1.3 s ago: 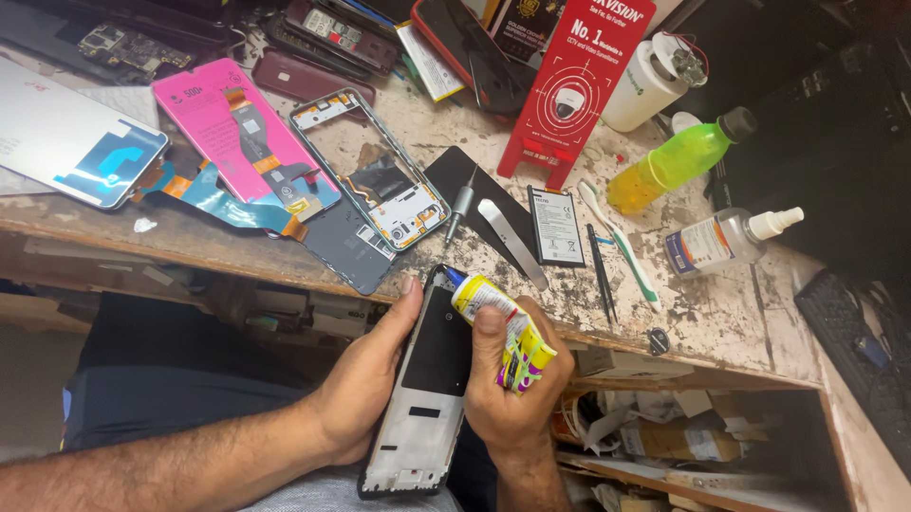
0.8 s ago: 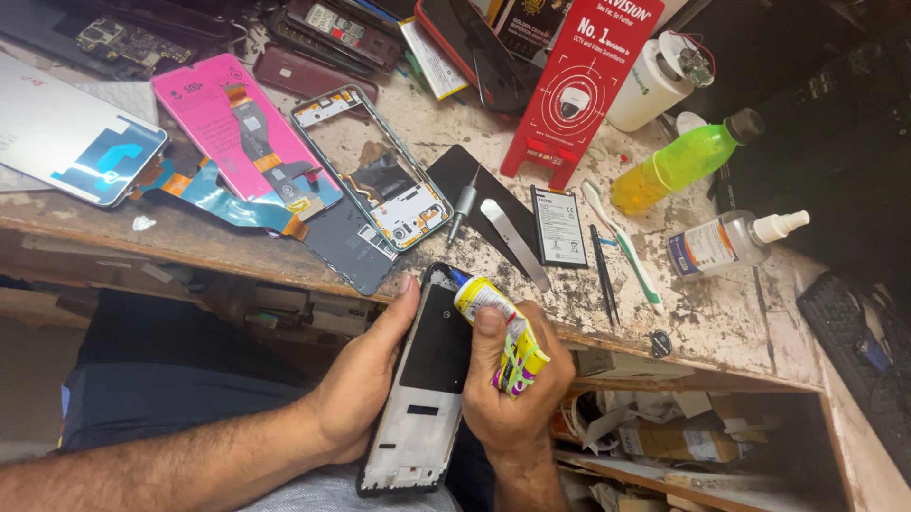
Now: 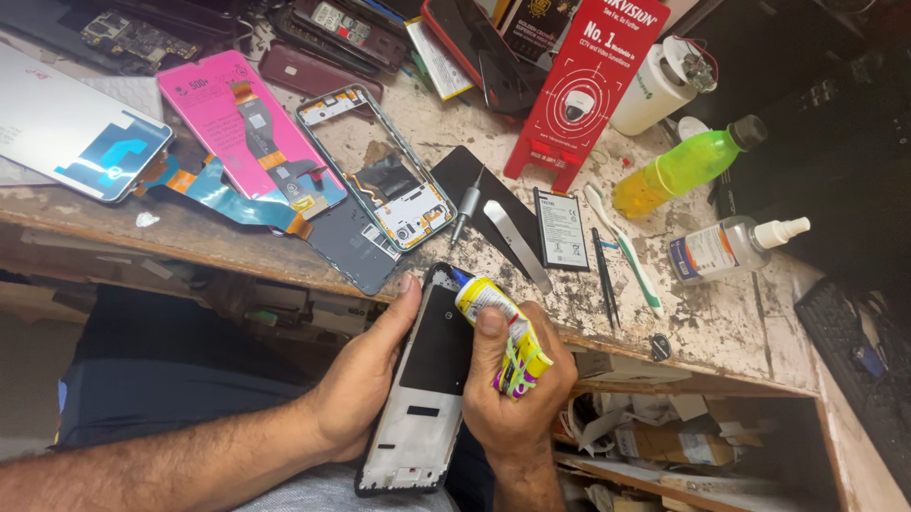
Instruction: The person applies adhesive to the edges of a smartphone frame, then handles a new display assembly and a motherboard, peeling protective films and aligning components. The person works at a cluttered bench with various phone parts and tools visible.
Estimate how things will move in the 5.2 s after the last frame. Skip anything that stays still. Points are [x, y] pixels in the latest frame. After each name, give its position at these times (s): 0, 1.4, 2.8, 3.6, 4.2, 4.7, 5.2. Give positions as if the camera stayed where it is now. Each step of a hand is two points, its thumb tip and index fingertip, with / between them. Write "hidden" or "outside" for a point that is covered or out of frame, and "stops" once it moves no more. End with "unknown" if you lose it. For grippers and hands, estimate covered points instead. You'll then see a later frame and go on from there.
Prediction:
black and silver smartphone frame: [424, 387] [389, 410] [397, 414] [396, 417] [398, 417] stops
yellow glue tube with blue nozzle: [504, 329] [507, 343] [487, 355] [486, 360] [483, 363] [482, 368] [473, 378]
left hand: [409, 284]/[476, 305] [406, 303]/[464, 348] [412, 308]/[466, 365] [413, 307]/[466, 363] [414, 307]/[466, 360] [416, 307]/[465, 359] [416, 305]/[473, 357]
right hand: [489, 307]/[487, 331] [484, 326]/[494, 332] [468, 339]/[478, 342] [464, 343]/[477, 348] [462, 347]/[474, 350] [461, 352]/[471, 357] [451, 363]/[467, 363]

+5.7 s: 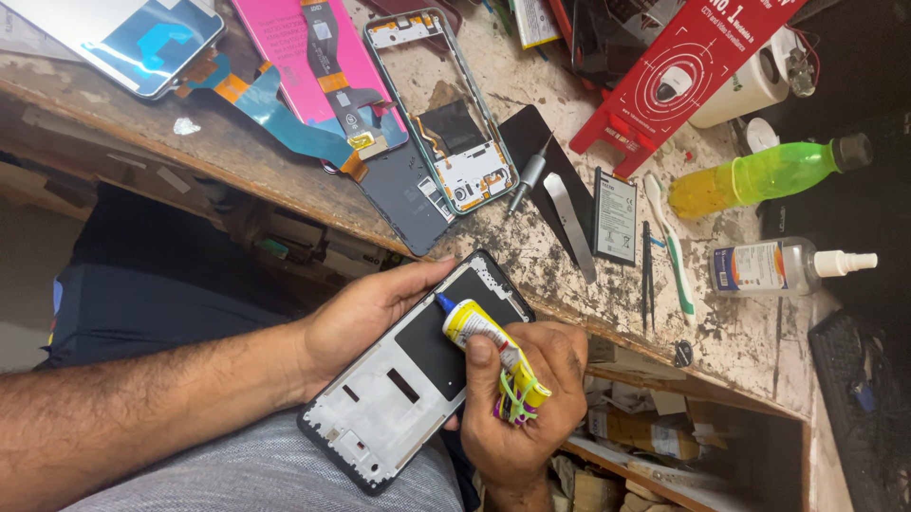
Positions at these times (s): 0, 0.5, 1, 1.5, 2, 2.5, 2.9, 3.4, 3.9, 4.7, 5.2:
yellow glue tube with blue nozzle: [497, 351] [506, 343] [493, 354] [486, 360] [475, 370] [479, 368] [491, 359] [477, 369] [467, 378] [456, 393] [442, 404]
left hand: [445, 261]/[492, 321] [445, 262]/[491, 322] [444, 262]/[495, 320] [447, 262]/[491, 304] [446, 262]/[491, 298] [448, 262]/[494, 298] [448, 261]/[495, 298] [447, 260]/[493, 298] [448, 259]/[495, 303] [450, 256]/[495, 299] [451, 255]/[499, 296]
right hand: [476, 332]/[488, 336] [488, 322]/[497, 326] [473, 335]/[488, 340] [464, 340]/[480, 345] [453, 349]/[466, 356] [456, 350]/[473, 352] [469, 337]/[482, 344] [455, 348]/[469, 353] [445, 358]/[459, 362] [433, 374]/[450, 372] [419, 385]/[434, 383]

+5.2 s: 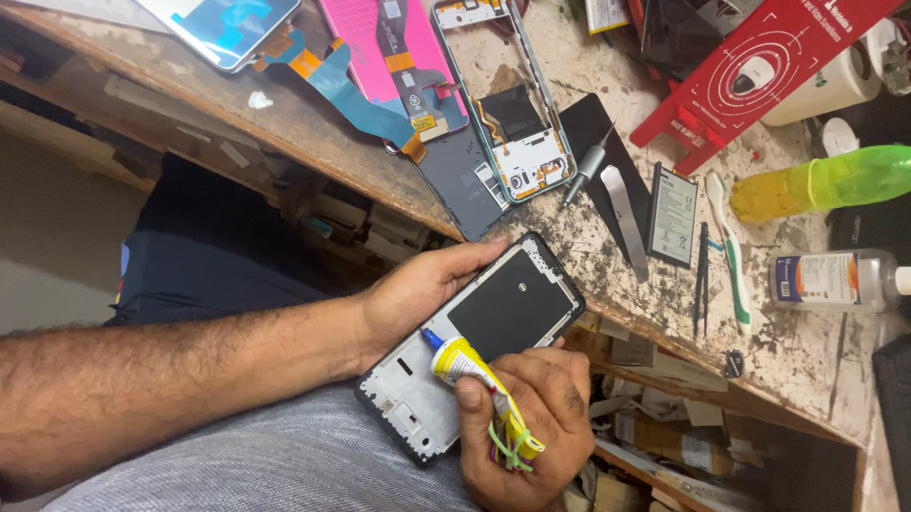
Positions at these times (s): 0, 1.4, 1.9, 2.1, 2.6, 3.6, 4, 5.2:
black and silver smartphone frame: [468, 348] [481, 338] [486, 336] [485, 337] [487, 335] [507, 192] [507, 189] [501, 183]
yellow glue tube with blue nozzle: [484, 391] [464, 415] [457, 421] [453, 426] [446, 432] [543, 416] [544, 412] [570, 397]
left hand: [499, 244]/[545, 289] [511, 236]/[561, 287] [509, 234]/[566, 279] [515, 232]/[572, 279] [514, 231]/[571, 275] [384, 103]/[554, 111] [386, 106]/[555, 109] [374, 97]/[541, 113]
right hand: [461, 370]/[478, 369] [438, 395]/[462, 388] [430, 407]/[454, 399] [425, 412]/[454, 402] [413, 423]/[446, 407] [517, 389]/[527, 392] [518, 382]/[529, 389] [548, 365]/[554, 368]

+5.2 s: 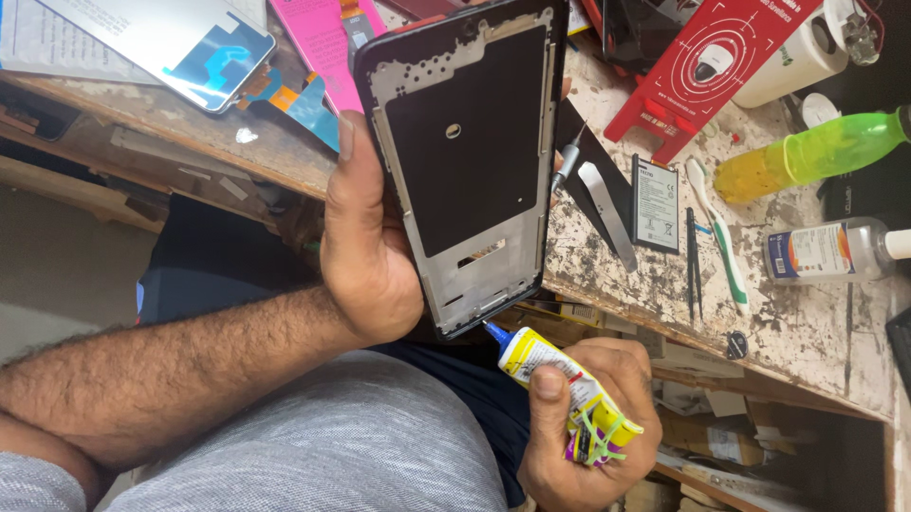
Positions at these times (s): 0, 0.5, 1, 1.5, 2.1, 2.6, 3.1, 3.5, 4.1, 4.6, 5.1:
black and silver smartphone frame: [470, 189] [463, 183] [459, 185] [456, 185] [457, 185] [463, 187] [472, 327] [478, 322] [480, 322] [501, 335] [518, 342]
yellow glue tube with blue nozzle: [565, 385] [581, 386] [585, 372] [607, 364] [610, 367] [621, 372] [659, 295] [655, 291] [658, 291] [647, 289] [643, 292]
left hand: [344, 125]/[502, 122] [331, 98]/[502, 103] [326, 98]/[491, 97] [325, 98]/[493, 88] [333, 94]/[486, 75] [349, 85]/[492, 68] [444, 203]/[546, 258] [456, 193]/[557, 256] [452, 194]/[550, 264] [474, 219]/[556, 258] [497, 233]/[562, 224]
right hand: [540, 357]/[548, 360] [556, 354]/[565, 361] [565, 344]/[576, 349] [587, 337]/[595, 346] [588, 338]/[598, 347] [604, 339]/[612, 344] [643, 278]/[652, 282] [633, 273]/[641, 276] [639, 272]/[646, 274] [628, 270]/[638, 272] [625, 272]/[635, 274]

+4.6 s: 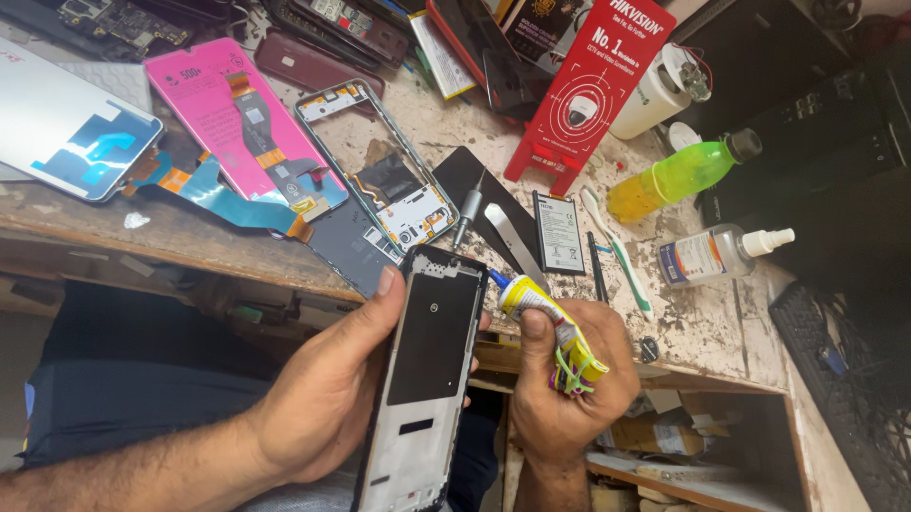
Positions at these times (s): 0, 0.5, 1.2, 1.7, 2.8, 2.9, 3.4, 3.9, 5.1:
black and silver smartphone frame: [423, 391] [439, 396] [441, 390] [439, 383] [436, 363] [437, 360] [435, 354] [430, 345] [417, 318]
yellow glue tube with blue nozzle: [551, 324] [548, 327] [547, 334] [542, 340] [538, 344] [539, 344] [538, 348] [534, 353] [531, 359]
left hand: [382, 283]/[466, 308] [403, 296]/[468, 275] [405, 296]/[463, 265] [401, 284]/[460, 257] [386, 266]/[455, 247] [382, 265]/[450, 245] [375, 255]/[446, 251] [370, 251]/[441, 239] [342, 220]/[428, 214]
right hand: [532, 309]/[542, 310] [530, 311]/[540, 312] [528, 317]/[540, 320] [523, 322]/[534, 322] [518, 326]/[529, 326] [518, 326]/[529, 326] [516, 330]/[528, 330] [514, 335]/[525, 335] [510, 342]/[522, 338]

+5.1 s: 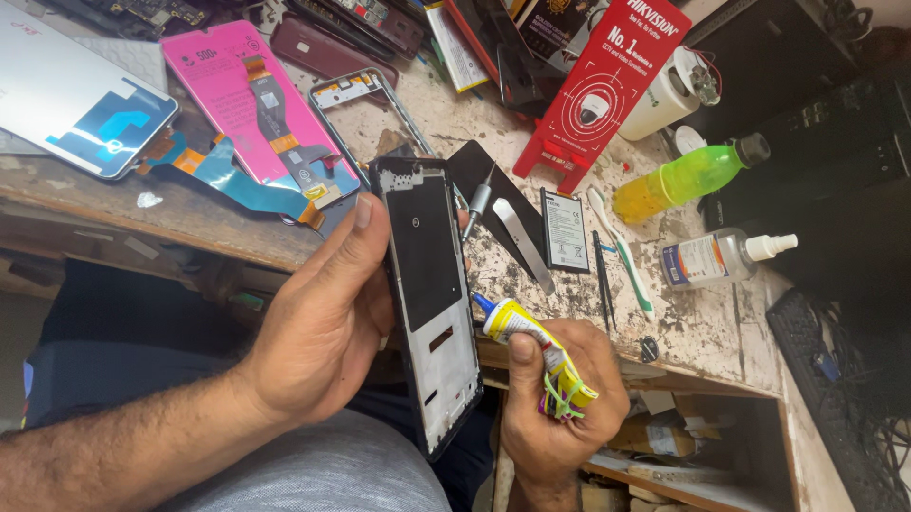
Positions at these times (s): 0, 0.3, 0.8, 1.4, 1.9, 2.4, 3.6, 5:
black and silver smartphone frame: [430, 304] [426, 299] [422, 287] [413, 271] [401, 257] [393, 252] [50, 212] outside
yellow glue tube with blue nozzle: [538, 350] [536, 352] [536, 354] [535, 361] [535, 369] [534, 378] [619, 266] hidden
white-backed display assembly with blue film: [77, 104] [77, 104] [77, 104] [77, 104] [77, 104] [77, 104] [77, 104] outside
left hand: [360, 204]/[443, 202] [356, 198]/[439, 199] [345, 185]/[430, 187] [324, 168]/[421, 167] [308, 153]/[408, 154] [299, 149]/[402, 147] outside/[39, 46] outside
right hand: [518, 332]/[530, 330] [516, 334]/[527, 331] [515, 337]/[527, 334] [512, 343]/[524, 340] [513, 349]/[525, 346] [512, 359]/[523, 356] [619, 280]/[627, 258] [52, 154]/outside

